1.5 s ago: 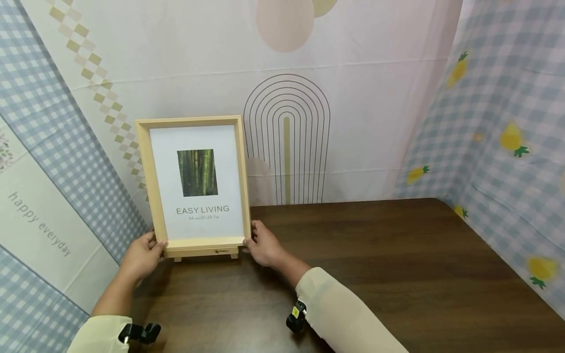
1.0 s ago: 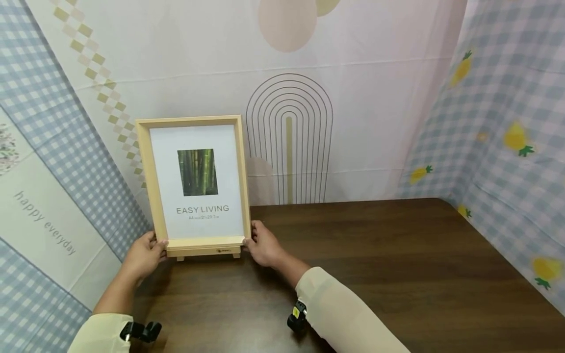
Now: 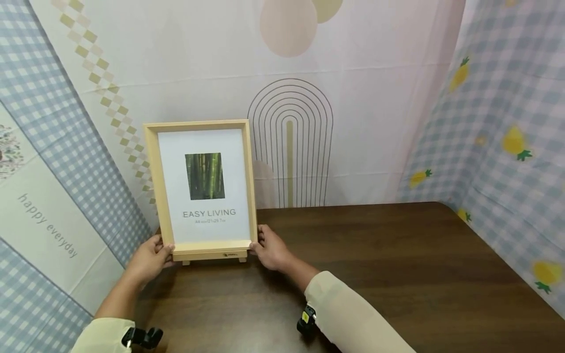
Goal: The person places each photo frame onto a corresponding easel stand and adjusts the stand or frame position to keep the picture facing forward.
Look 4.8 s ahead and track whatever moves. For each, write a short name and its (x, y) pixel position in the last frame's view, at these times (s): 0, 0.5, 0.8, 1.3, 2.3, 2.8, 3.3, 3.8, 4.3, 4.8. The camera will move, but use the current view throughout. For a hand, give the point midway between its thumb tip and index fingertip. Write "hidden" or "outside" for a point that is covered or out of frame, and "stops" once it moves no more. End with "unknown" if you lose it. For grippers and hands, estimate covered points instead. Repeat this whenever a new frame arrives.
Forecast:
light wooden photo frame with forest picture: (204, 187) (205, 188) (207, 188) (207, 188) (209, 189) (213, 189) (218, 188) (222, 189) (227, 189) (231, 189)
small wooden easel stand: (211, 256) (211, 257) (210, 256) (209, 256) (209, 257) (213, 257) (218, 257) (221, 257) (225, 258) (230, 259)
left hand: (174, 240) (174, 239) (175, 240) (175, 240) (177, 240) (180, 240) (185, 240) (189, 240) (193, 240) (197, 241)
right hand: (254, 237) (254, 238) (254, 239) (254, 239) (254, 240) (258, 240) (262, 240) (266, 241) (271, 241) (274, 242)

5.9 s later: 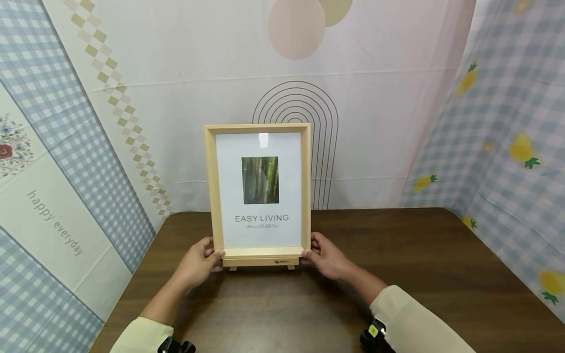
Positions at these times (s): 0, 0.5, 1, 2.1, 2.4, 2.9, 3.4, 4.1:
light wooden photo frame with forest picture: (260, 191) (264, 192) (269, 192) (278, 192) (281, 192) (284, 191) (288, 191) (289, 191)
small wooden easel stand: (261, 262) (265, 263) (269, 263) (278, 263) (280, 263) (284, 263) stops
left hand: (224, 245) (228, 245) (233, 245) (243, 247) (245, 247) (248, 247) stops
right hand: (305, 244) (309, 245) (313, 245) (322, 245) (324, 245) (328, 245) stops

